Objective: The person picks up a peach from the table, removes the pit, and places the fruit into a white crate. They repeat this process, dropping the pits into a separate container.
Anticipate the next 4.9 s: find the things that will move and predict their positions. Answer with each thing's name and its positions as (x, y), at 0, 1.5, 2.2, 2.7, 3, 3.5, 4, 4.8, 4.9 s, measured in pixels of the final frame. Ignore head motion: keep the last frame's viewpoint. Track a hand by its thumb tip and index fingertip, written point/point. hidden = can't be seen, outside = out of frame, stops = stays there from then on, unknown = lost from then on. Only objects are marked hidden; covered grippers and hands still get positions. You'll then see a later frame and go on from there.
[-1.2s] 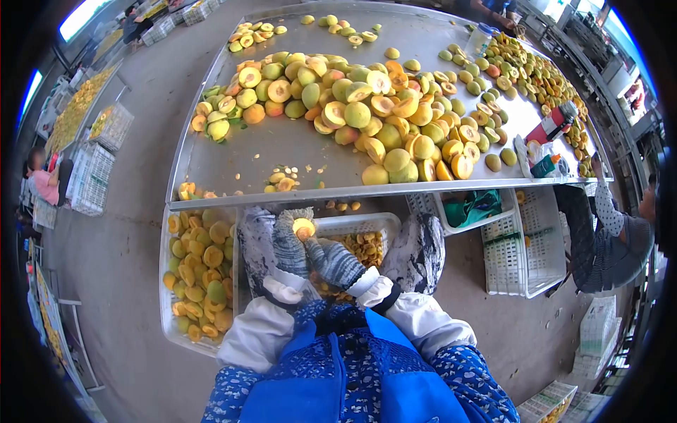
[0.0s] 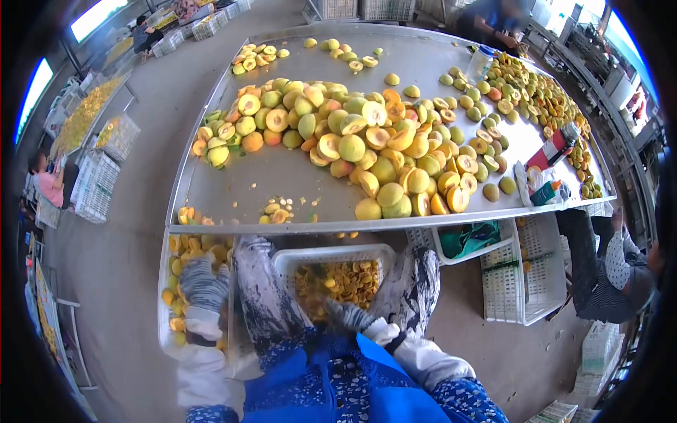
yellow peach half: hidden (292, 255) (315, 268) hidden hidden hidden hidden hidden hidden
yellow peach half: hidden (336, 197) (336, 197) (336, 197) (337, 195) (303, 225) (301, 258) (312, 270) (322, 267)
small metal pitting tool: (329, 293) (302, 261) (324, 276) (331, 286) (324, 287) (339, 268) (304, 267) (319, 284) (320, 286)
left hand: (222, 266)/(210, 257) (277, 242)/(290, 233) (308, 254)/(315, 256) (210, 252)/(198, 245) (332, 194)/(326, 168) (297, 213)/(300, 204) (288, 253)/(297, 245) (287, 254)/(301, 264) (301, 257)/(308, 258)
right hand: (324, 296)/(313, 295) (300, 274)/(304, 257) (316, 299)/(320, 295) (334, 300)/(329, 285) (326, 303)/(323, 295) (338, 278)/(332, 269) (305, 281)/(307, 272) (320, 300)/(313, 284) (329, 300)/(314, 284)

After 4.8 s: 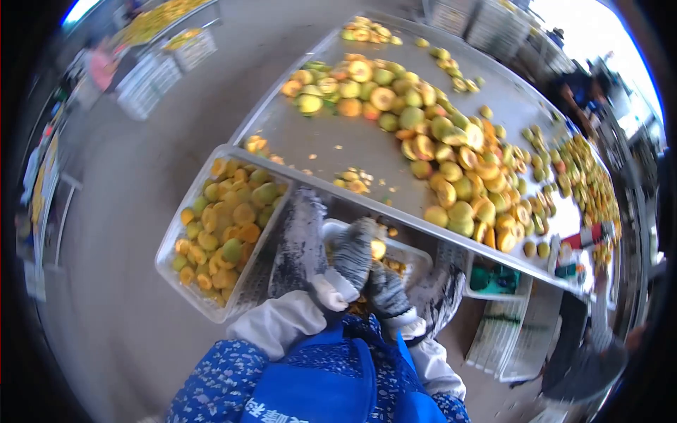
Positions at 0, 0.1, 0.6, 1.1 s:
small metal pitting tool: (371, 266) (371, 268) (370, 279) (388, 269)
left hand: (370, 226)/(377, 240) (381, 233)/(385, 237) (259, 224)/(251, 220) (444, 200)/(453, 193)
right hand: (368, 281)/(372, 263) (375, 284)/(374, 264) (371, 275)/(362, 295) (391, 279)/(381, 279)

